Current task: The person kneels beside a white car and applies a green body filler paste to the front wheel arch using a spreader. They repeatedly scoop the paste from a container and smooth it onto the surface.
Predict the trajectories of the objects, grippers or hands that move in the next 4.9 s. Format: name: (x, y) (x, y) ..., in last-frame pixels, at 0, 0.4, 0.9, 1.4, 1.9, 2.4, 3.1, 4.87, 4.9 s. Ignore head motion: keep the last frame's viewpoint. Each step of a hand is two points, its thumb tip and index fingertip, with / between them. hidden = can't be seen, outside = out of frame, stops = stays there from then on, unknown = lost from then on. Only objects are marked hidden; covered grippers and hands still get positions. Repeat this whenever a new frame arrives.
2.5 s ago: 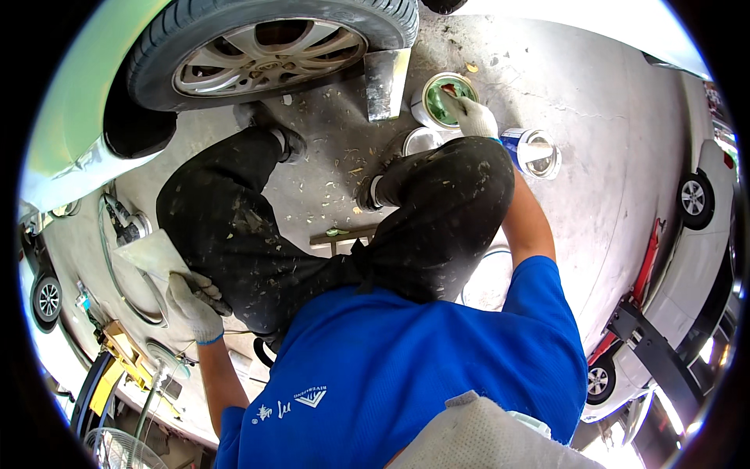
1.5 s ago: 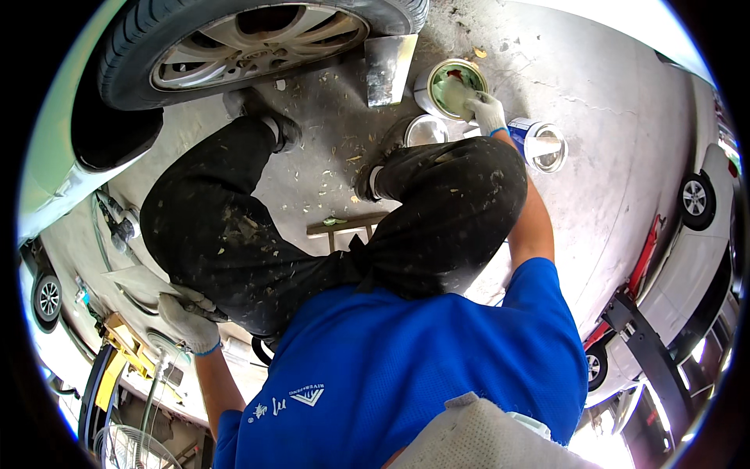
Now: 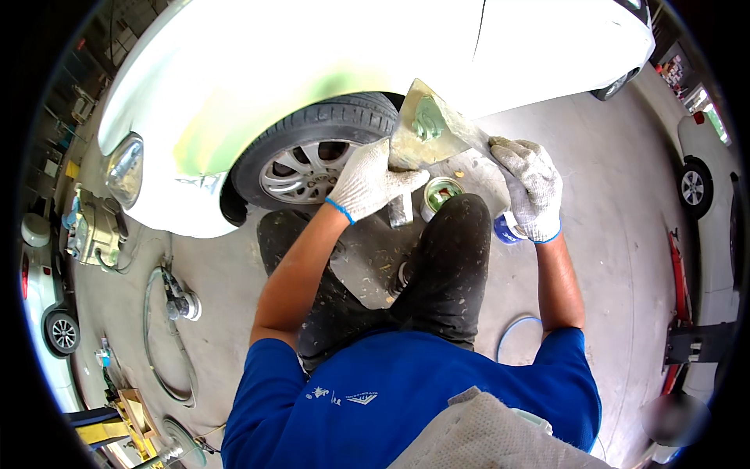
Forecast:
triangular metal putty knife: (424, 129) (398, 124) (379, 122) (367, 138) (355, 153) (361, 160) (355, 160) (362, 165) (356, 164)
flat rectangular filler spreader: (478, 141) (463, 101) (441, 97) (421, 131) (426, 158) (386, 133) (413, 184) (420, 212) (420, 205)
left hand: (421, 175)/(415, 158) (406, 173)/(392, 148) (396, 171)/(385, 160) (386, 193)/(376, 171) (381, 200)/(374, 184) (383, 204)/(375, 184) (373, 207)/(361, 186) (386, 220)/(374, 207) (382, 220)/(371, 207)
right hand: (507, 170)/(496, 149) (500, 143)/(491, 120) (464, 148)/(469, 120) (445, 161)/(436, 144) (431, 171)/(412, 150) (413, 177)/(397, 149) (428, 196)/(416, 172) (422, 202)/(410, 188) (428, 193)/(419, 182)

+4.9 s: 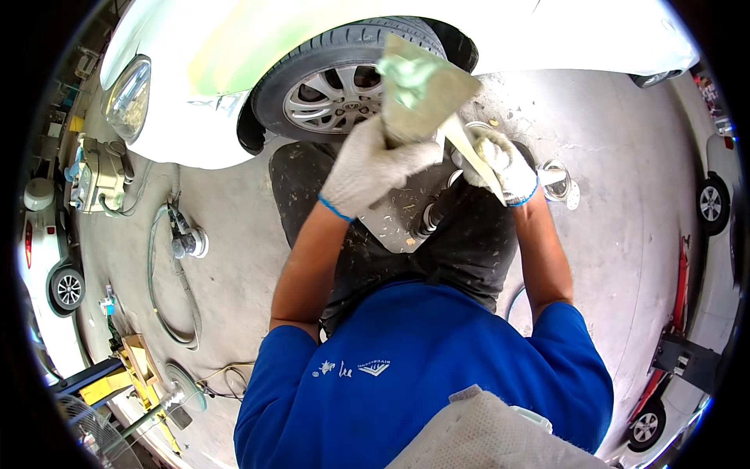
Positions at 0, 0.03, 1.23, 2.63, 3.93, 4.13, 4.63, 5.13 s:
triangular metal putty knife: (420, 89) (412, 86) (409, 111) (383, 113) (347, 134) (325, 148) (228, 169) (210, 173)
flat rectangular filler spreader: (469, 152) (471, 144) (469, 91) (456, 117) (324, 117) (305, 132) (248, 187) (237, 183)
round metal can lid: hidden hidden hidden hidden (466, 190) (466, 190) (487, 186) (480, 141)
left hand: (444, 153)/(425, 138) (439, 153)/(421, 138) (419, 160)/(410, 147) (403, 161)/(390, 150) (361, 158)/(347, 156) (333, 174)/(318, 174) (251, 197)/(240, 202) (243, 197)/(232, 201)
right hand: (475, 141)/(460, 125) (483, 133)/(470, 120) (484, 118)/(496, 93) (470, 128)/(468, 112) (497, 204)/(498, 205) (465, 220)/(466, 227) (489, 193)/(490, 198) (461, 154)/(464, 147)

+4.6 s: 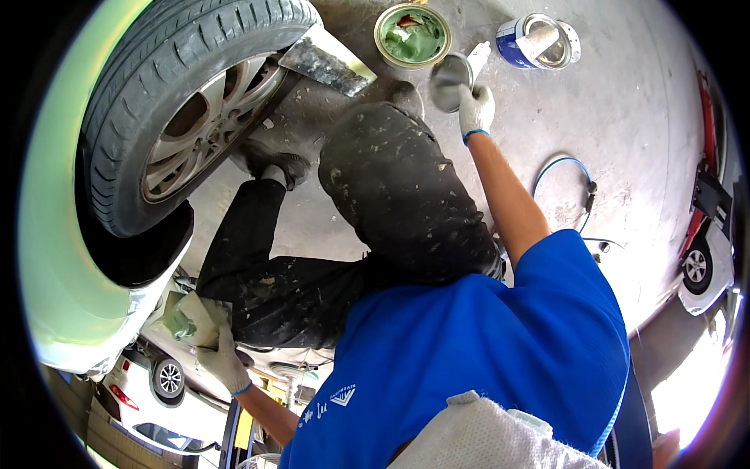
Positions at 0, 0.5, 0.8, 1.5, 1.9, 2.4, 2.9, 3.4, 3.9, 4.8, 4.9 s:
triangular metal putty knife: (187, 320) (183, 332) (185, 333) (183, 303) (183, 212) (228, 163) (226, 157) (229, 162) (229, 162) (222, 167) (219, 168)
flat rectangular filler spreader: (211, 311) (203, 309) (203, 308) (216, 288) (152, 246) (204, 193) (202, 187) (202, 188) (201, 188) (199, 192) (198, 194)
round metal can lid: (451, 82) (411, 35) (408, 34) (412, 44) stops
white hardener tube: (478, 59) (478, 59) (478, 59) (480, 56) (545, 5) (315, 184) (302, 181) (304, 180) (307, 163) (299, 159) (298, 164)
left hand: (220, 322)/(218, 325) (216, 319)/(213, 321) (214, 320)/(214, 326) (221, 308)/(221, 314) (238, 251)/(225, 232) (274, 202)/(263, 189) (269, 195)/(256, 188) (271, 199)/(256, 194) stops
right hand: (459, 85)/(463, 89) (395, 59)/(393, 47) (415, 34)/(414, 25) (480, 52)/(487, 50) (542, 17)/outside (292, 178)/(304, 154) (286, 179)/(303, 156) (283, 178)/(302, 156) (284, 168)/(309, 141) (281, 169)/(302, 141) (283, 175)/(301, 146)

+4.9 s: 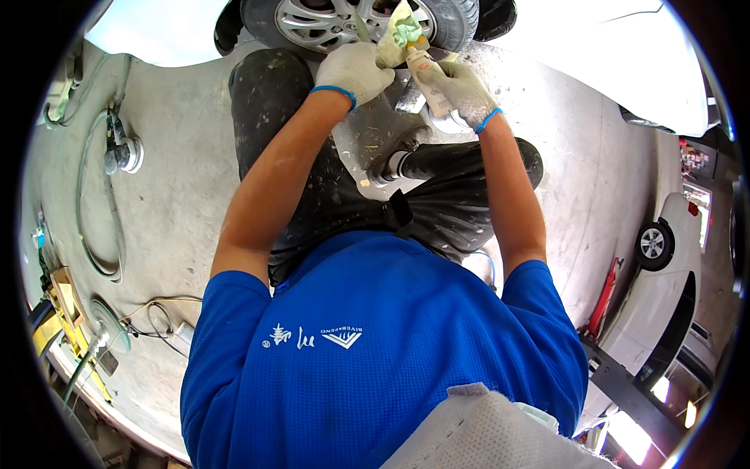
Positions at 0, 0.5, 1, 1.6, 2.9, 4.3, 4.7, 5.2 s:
triangular metal putty knife: (400, 35) (402, 35) (412, 42) (407, 37) (419, 45) (429, 23) (444, 22) (435, 8)
flat rectangular filler spreader: (361, 26) (364, 25) (383, 13) (374, 16) (431, 83) (524, 34) outside outside
white hardener tube: (429, 82) (456, 100) (452, 89) (474, 73) (493, 111) stops
left hand: (392, 76)/(369, 68) (399, 77)/(377, 71) (386, 68)/(367, 58) (410, 76)/(388, 66) (414, 89)/(412, 70) (428, 82)/(421, 52) (442, 82)/(438, 50) (437, 78)/(438, 46)
right hand: (421, 76)/(424, 81) (446, 97)/(444, 93) (431, 76)/(427, 90) (453, 84)/(457, 68) (438, 60)/(430, 51) (532, 54)/(526, 30) (513, 59)/(503, 31) (523, 45)/(522, 21)

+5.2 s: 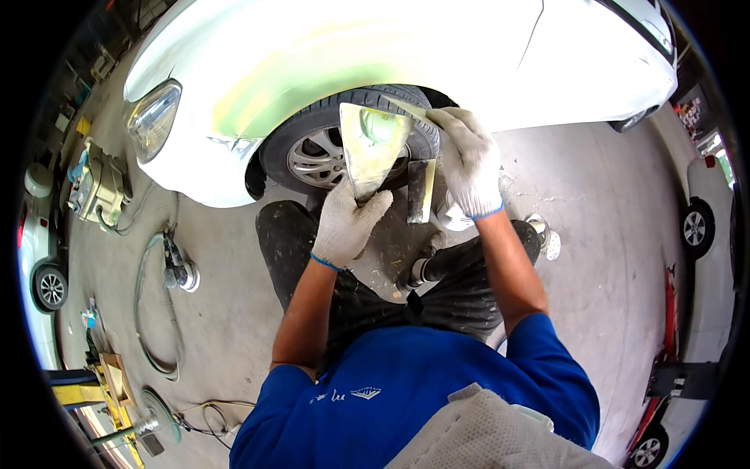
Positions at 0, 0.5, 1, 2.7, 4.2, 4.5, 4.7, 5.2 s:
triangular metal putty knife: (370, 143) (380, 146) (371, 135) (371, 136) (390, 141) (398, 143) (394, 146) (384, 137)
flat rectangular filler spreader: (410, 110) (400, 139) (379, 160) (393, 157) (434, 114) (421, 129) (418, 132) (389, 162)
left hand: (388, 194)/(384, 170) (395, 198)/(391, 172) (385, 195)/(378, 174) (389, 186)/(384, 174) (402, 194)/(394, 172) (403, 195)/(395, 173) (407, 199)/(401, 176) (398, 192)/(392, 174)
right hand: (435, 141)/(426, 123) (430, 150)/(411, 133) (415, 163)/(404, 145) (415, 163)/(410, 145) (455, 146)/(442, 129) (443, 149)/(429, 136) (449, 144)/(434, 128) (431, 166)/(421, 149)

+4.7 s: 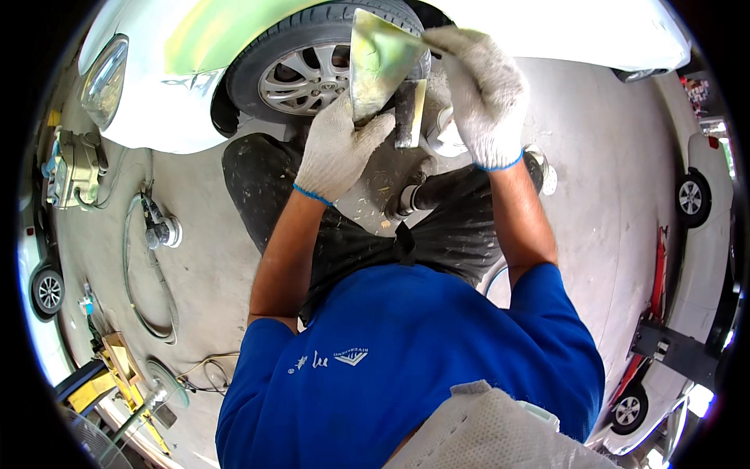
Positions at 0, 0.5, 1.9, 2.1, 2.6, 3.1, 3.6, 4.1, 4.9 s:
triangular metal putty knife: (380, 59) (367, 49) (369, 61) (375, 54) (385, 63) (385, 54) (370, 53) (363, 74) (359, 81)
flat rectangular filler spreader: (410, 39) (373, 74) (422, 29) (384, 65) (414, 32) (412, 29) (428, 21) (402, 86) (390, 61)
left hand: (396, 119)/(388, 93) (384, 111)/(377, 92) (384, 119)/(379, 90) (390, 116)/(384, 92) (400, 121)/(392, 92) (391, 113)/(384, 91) (387, 114)/(378, 87) (355, 115)/(347, 69) (373, 132)/(364, 118)
right hand: (450, 54)/(431, 35) (426, 79)/(414, 58) (455, 55)/(440, 35) (431, 83)/(417, 64) (453, 49)/(438, 24) (449, 64)/(432, 45) (460, 45)/(454, 29) (422, 74)/(408, 59) (435, 81)/(417, 66)

